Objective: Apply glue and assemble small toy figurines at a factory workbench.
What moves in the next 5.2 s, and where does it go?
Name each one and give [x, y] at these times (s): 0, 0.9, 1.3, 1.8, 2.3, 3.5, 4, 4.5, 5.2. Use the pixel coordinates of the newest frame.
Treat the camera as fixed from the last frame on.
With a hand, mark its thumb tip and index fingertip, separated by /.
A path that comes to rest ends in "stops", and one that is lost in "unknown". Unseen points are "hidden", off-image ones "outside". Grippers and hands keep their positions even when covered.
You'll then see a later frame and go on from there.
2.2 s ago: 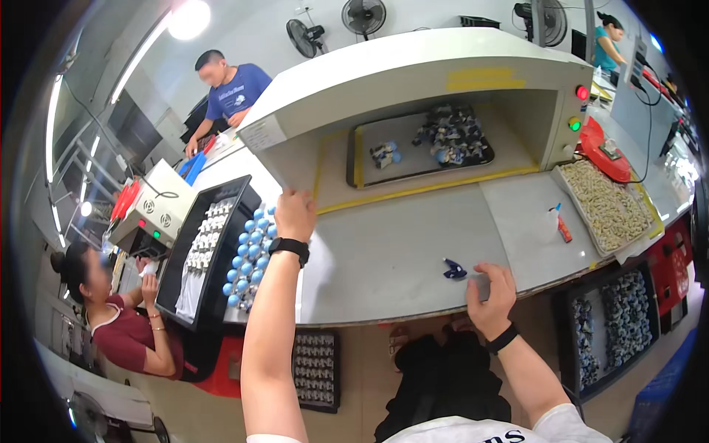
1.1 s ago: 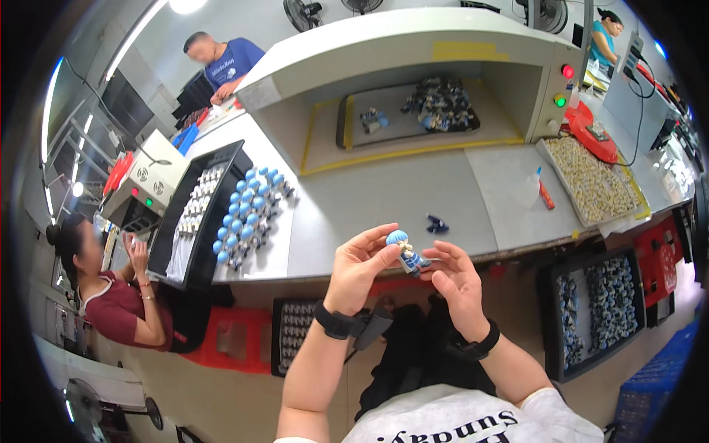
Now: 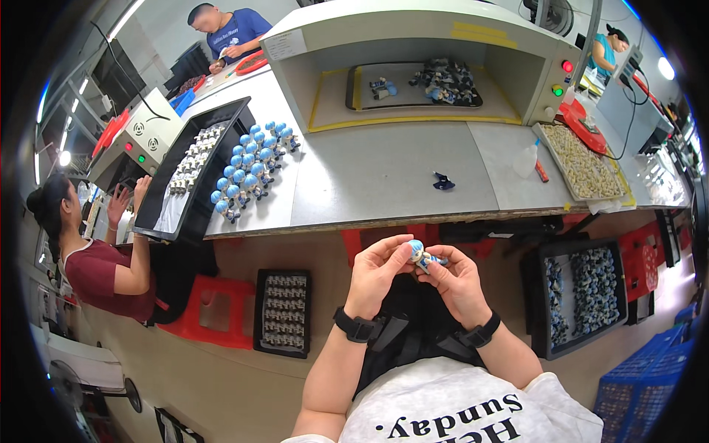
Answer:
blue-haired toy figurine: [423, 256] [426, 262] [425, 266] [423, 268] [419, 273] [399, 263] [393, 253] stops
white glue bottle with blue nozzle: [526, 162] [526, 162] [526, 162] [526, 162] [526, 162] [526, 162] [509, 185] [448, 282] [449, 274]
left hand: [407, 248]/[412, 238] [413, 253]/[418, 250] [412, 264]/[423, 263] [406, 263]/[421, 260] [400, 267]/[409, 271] [374, 269]/[390, 266] [373, 261]/[384, 258] [381, 267]/[385, 262] [382, 271]/[388, 263]
right hand: [433, 263]/[427, 250] [440, 261]/[433, 250] [440, 256]/[435, 251] [438, 258]/[433, 256] [434, 263]/[428, 260] [516, 170]/[535, 155] [505, 192]/[504, 181] [450, 293]/[444, 274] [448, 286]/[447, 265]

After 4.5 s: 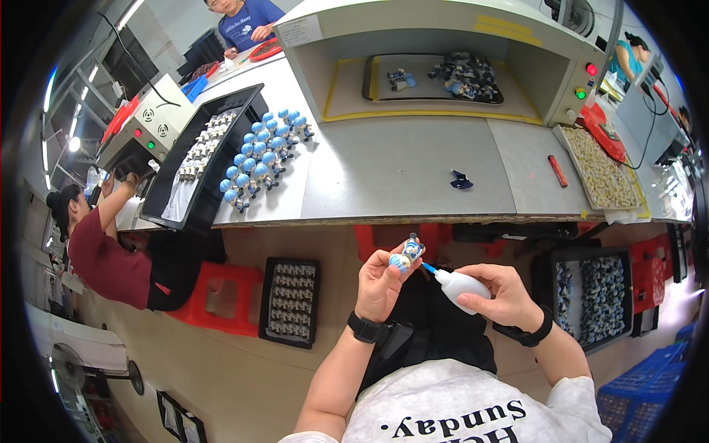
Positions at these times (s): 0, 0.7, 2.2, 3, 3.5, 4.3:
blue-haired toy figurine: [407, 256] [407, 257] [407, 256] [434, 253] [442, 256] [439, 256]
white glue bottle with blue nozzle: [461, 288] [463, 281] [494, 231] [550, 166] stops
left hand: [393, 266]/[398, 261] [394, 270]/[400, 262] [384, 258]/[402, 257] [414, 250]/[428, 247] [428, 254]/[435, 238] [426, 254]/[430, 243]
right hand: [462, 298]/[457, 277] [461, 291]/[461, 269] [498, 239]/[490, 218] [515, 196]/[528, 177] [460, 255]/[450, 248] [455, 254]/[448, 248]

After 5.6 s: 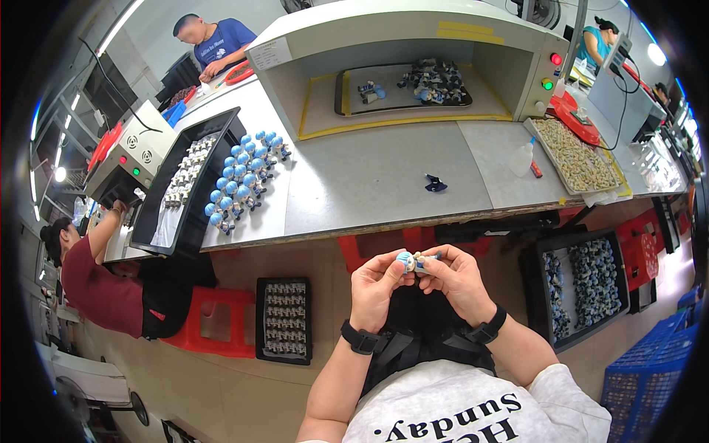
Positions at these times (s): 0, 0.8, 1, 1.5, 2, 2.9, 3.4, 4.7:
blue-haired toy figurine: [414, 262] [414, 258] [413, 257] [408, 255] [405, 253] [261, 151] [268, 152] hidden
blue-haired toy figurine: [372, 96] [372, 96] [372, 96] [372, 96] [372, 96] [372, 96] [372, 96] [429, 139]
left hand: [400, 262]/[404, 251] [394, 251]/[401, 240] [394, 250]/[401, 238] [400, 258]/[399, 236] [396, 260]/[395, 235] [277, 158]/[274, 151] [275, 160]/[273, 156] [421, 146]/[420, 122]

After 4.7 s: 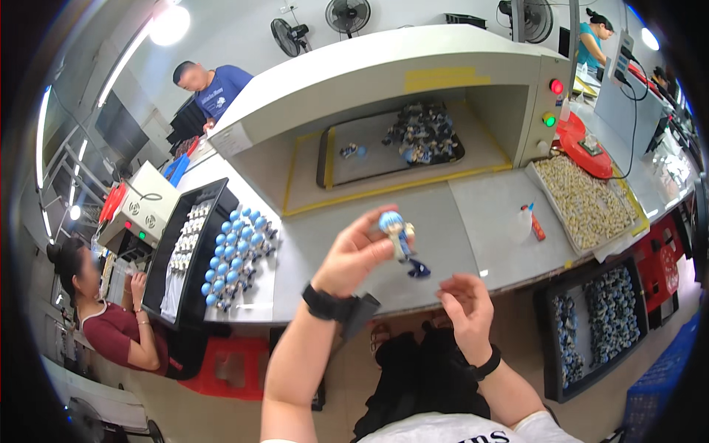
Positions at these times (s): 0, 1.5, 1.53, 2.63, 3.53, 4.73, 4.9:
blue-haired toy figurine: [398, 234] [389, 352] [389, 352] [385, 345] [379, 347] [374, 348] [374, 349]
white glue bottle with blue nozzle: [521, 224] [521, 224] [521, 224] [521, 224] [425, 369] [408, 387] [406, 387]
left hand: [390, 241]/[393, 205] [378, 342]/[388, 329] [377, 342]/[388, 329] [390, 357]/[377, 324] [394, 358]/[373, 325] [391, 355]/[366, 328] unknown
right hand: [448, 298]/[454, 279] [405, 359]/[402, 345] [405, 360]/[402, 345] [510, 247]/[531, 231] [435, 371]/[430, 341] [417, 379]/[420, 361] [416, 379]/[419, 360]

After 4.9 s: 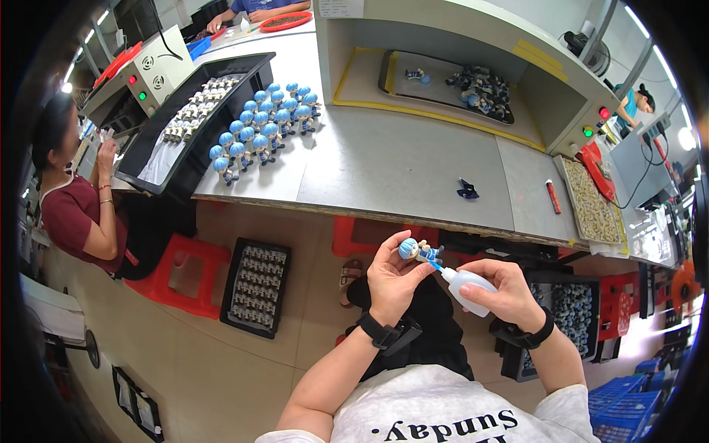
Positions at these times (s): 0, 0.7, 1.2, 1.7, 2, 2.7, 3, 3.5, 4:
blue-haired toy figurine: [420, 252] [420, 253] [419, 254] [421, 253] [423, 257] [430, 264] [427, 267] stops
white glue bottle with blue nozzle: [469, 290] [467, 290] [465, 287] [513, 217] [548, 188] stops
right hand: [463, 290]/[460, 275] [462, 289]/[459, 276] [460, 282]/[458, 277] [518, 219]/[512, 202] [542, 189]/[550, 181] [442, 278]/[447, 258] [438, 281]/[441, 267] stops

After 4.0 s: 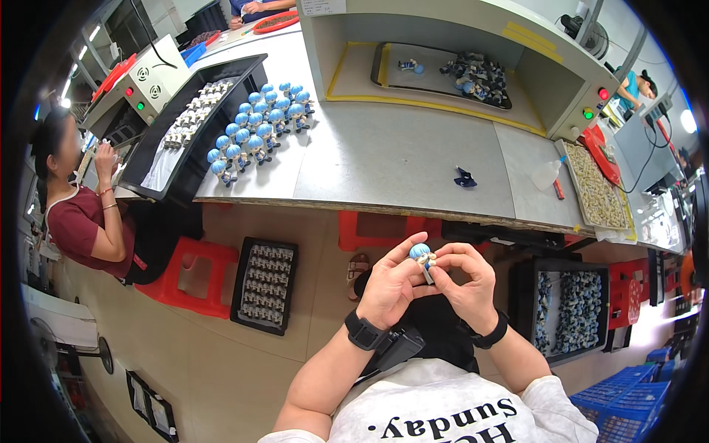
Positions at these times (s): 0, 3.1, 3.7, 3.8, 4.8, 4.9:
blue-haired toy figurine: [424, 260] [427, 261] [421, 257] [421, 257] [290, 128] [288, 127]
left hand: [420, 263]/[424, 236] [423, 261]/[427, 235] [403, 247]/[420, 231] [403, 245]/[419, 230] [294, 132]/[288, 119] [292, 131]/[288, 119]
right hand: [433, 270]/[437, 262] [435, 272]/[437, 264] [431, 272]/[433, 262] [431, 271]/[433, 262] [495, 195]/[498, 189] [494, 196]/[498, 190]

